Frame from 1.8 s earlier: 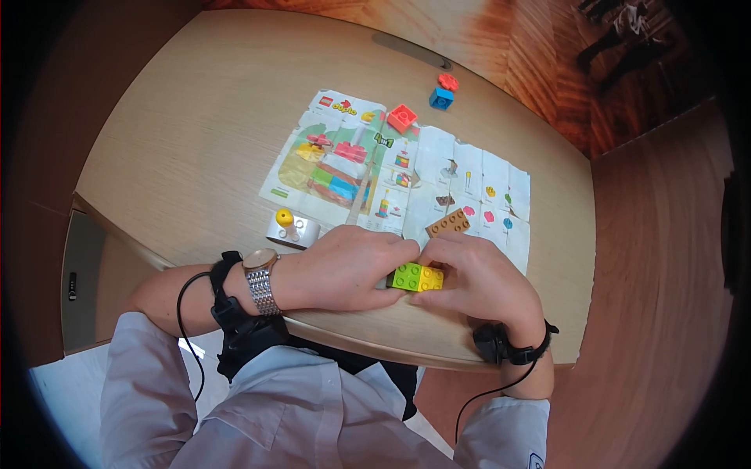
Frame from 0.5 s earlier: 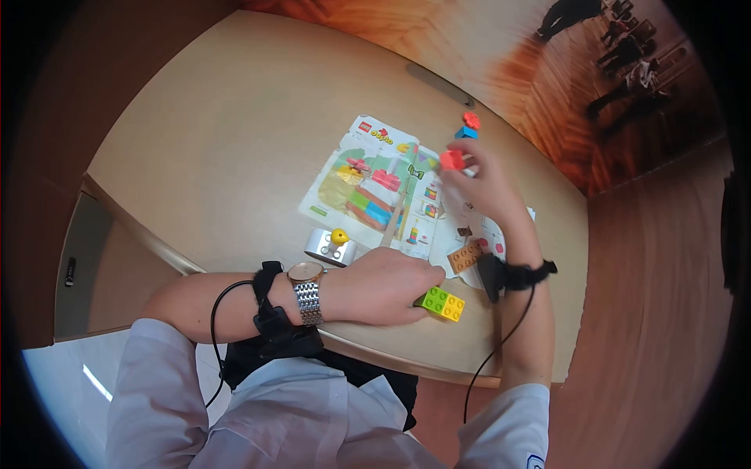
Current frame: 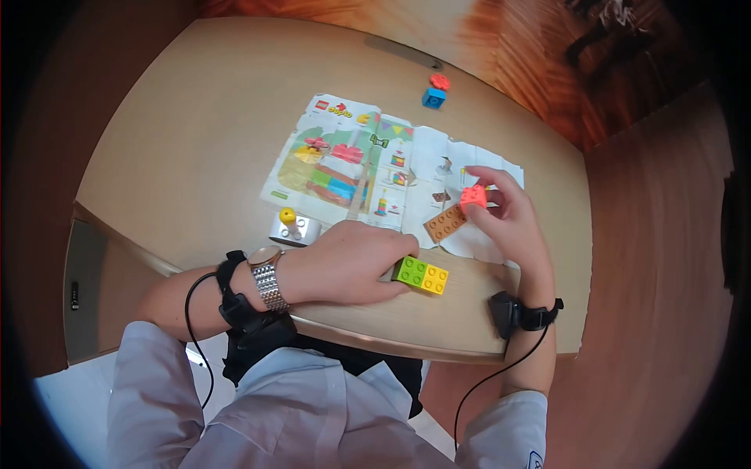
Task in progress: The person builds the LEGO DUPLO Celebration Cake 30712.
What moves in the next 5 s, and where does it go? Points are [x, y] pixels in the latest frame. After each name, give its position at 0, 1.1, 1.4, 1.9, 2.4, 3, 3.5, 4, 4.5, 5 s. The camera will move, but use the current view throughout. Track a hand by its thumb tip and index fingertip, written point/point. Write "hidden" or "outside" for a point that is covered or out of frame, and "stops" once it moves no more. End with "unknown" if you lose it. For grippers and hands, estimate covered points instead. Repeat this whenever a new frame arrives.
coral square brick: [473, 198] [455, 206] [454, 206] [455, 206] [455, 206] [446, 201] stops
coral flower piece: [440, 82] [440, 82] [440, 82] [440, 82] [440, 82] [440, 82] [440, 82] [468, 111] [426, 273] [424, 268]
right hand: [468, 200]/[470, 173] [454, 213]/[451, 190] [453, 213]/[452, 191] [454, 214]/[453, 193] [453, 214]/[454, 193] [450, 209]/[450, 176] [462, 108]/[450, 77] [462, 117]/[466, 106] [425, 273]/[423, 258] [425, 259]/[421, 251]

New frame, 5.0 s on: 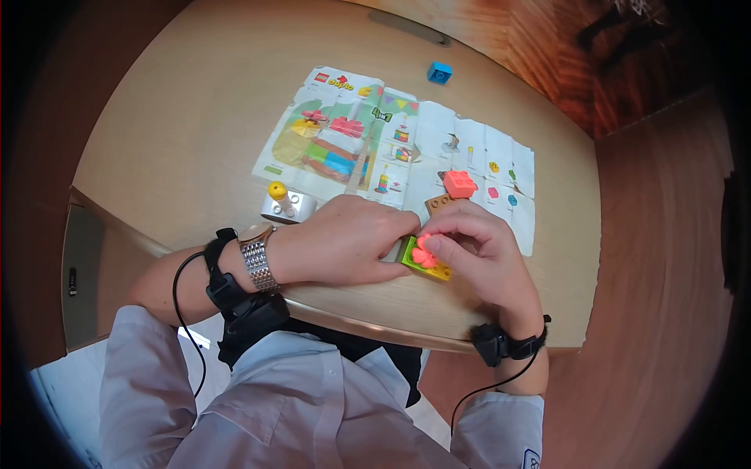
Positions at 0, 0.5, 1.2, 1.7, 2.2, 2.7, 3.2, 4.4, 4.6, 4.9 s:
green and yellow brick stack: [426, 261] [425, 262] [423, 263] [410, 256] [419, 259] [428, 261] [445, 255] [423, 259] stops
brown 2x4 plate: [441, 204] [441, 204] [441, 204] [441, 204] [441, 204] [443, 207] [442, 201] [458, 222] [457, 217] [463, 206]
left hand: [403, 271]/[400, 240] [401, 271]/[399, 239] [400, 267]/[394, 242] [400, 270]/[396, 242] [399, 267]/[395, 241] [401, 267]/[403, 241] [410, 259]/[420, 230] [398, 268]/[396, 240] stops
right hand: [427, 241]/[423, 232] [418, 242]/[420, 235] [422, 246]/[422, 235] [424, 270]/[413, 254] [427, 258]/[424, 237] [459, 205]/[459, 200] [458, 202]/[455, 198] [450, 240]/[459, 210] [449, 232]/[460, 205] [456, 219]/[468, 193]

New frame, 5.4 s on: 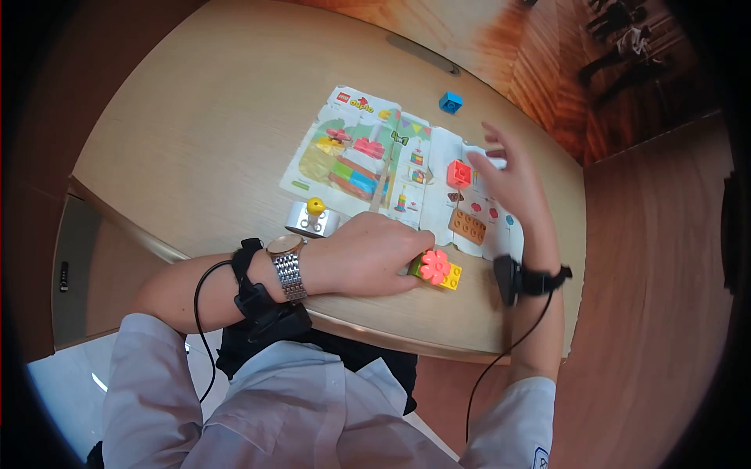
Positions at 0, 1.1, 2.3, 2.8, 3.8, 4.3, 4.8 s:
coral flower piece: [434, 266] [454, 257] [519, 202] [506, 207] stops
blue square brick: [451, 103] [494, 212] stops
left hand: [415, 280]/[411, 255] [432, 284]/[409, 256] [418, 281]/[416, 257] [420, 288]/[420, 256] [417, 286]/[421, 256] stops
right hand: [470, 154]/[483, 125] [488, 214]/[486, 195] [500, 209]/[509, 186] [497, 213]/[501, 190] [510, 213]/[503, 187] [499, 195]/[499, 172] [486, 218]/[491, 201]

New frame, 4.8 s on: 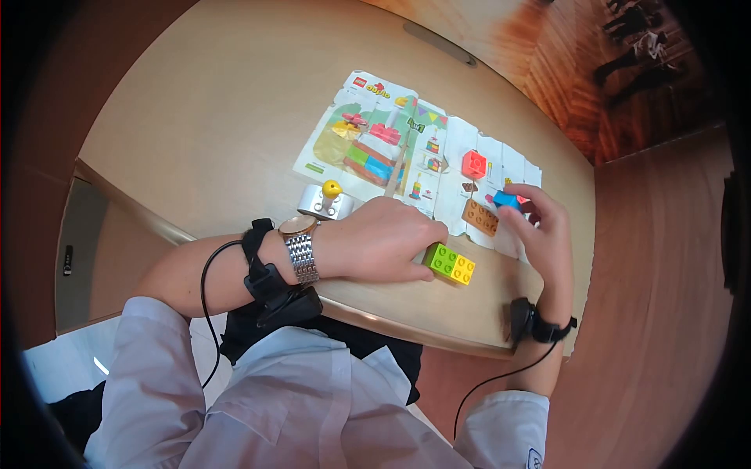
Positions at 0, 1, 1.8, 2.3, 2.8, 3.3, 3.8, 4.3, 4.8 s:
green and yellow brick stack: [452, 264] [443, 267] [453, 270] [453, 270] [452, 269] [450, 271] [440, 272] [446, 277] [432, 259]
coral square brick: [474, 164] [474, 164] [480, 181] [485, 175] [520, 214] [485, 270] [466, 273] [468, 274] [464, 279]
brown 2x4 plate: [480, 218] [480, 218] [480, 218] [480, 218] [480, 218] [480, 218] [480, 218] [480, 218] [464, 271]
blue square brick: [507, 202] [449, 261] [447, 259] [447, 258] [448, 258] [448, 258] [447, 260] [447, 261] [440, 258]
right hand: [500, 210]/[505, 193] [453, 271]/[462, 244] [474, 189]/[480, 167] [483, 186]/[483, 157] [520, 227]/[515, 188] [479, 282]/[487, 245] [462, 286]/[467, 251] [507, 209]/[513, 185] [465, 284]/[472, 253]

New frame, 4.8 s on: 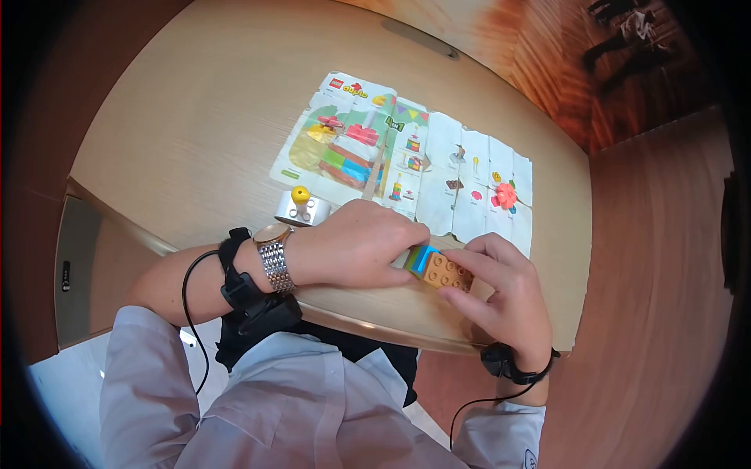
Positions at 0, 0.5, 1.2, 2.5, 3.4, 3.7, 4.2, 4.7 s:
green and yellow brick stack: [414, 261] [421, 270] [433, 280] stops
coral flower piece: [506, 196] [506, 196] [514, 204] [460, 279] [458, 273] stops
right hand: [449, 287]/[454, 254] [464, 261]/[467, 231] [502, 218]/[514, 181] [461, 284]/[459, 250] [415, 394]/[416, 386] [405, 404]/[405, 399] [395, 395]/[399, 388] [444, 428]/[455, 412]

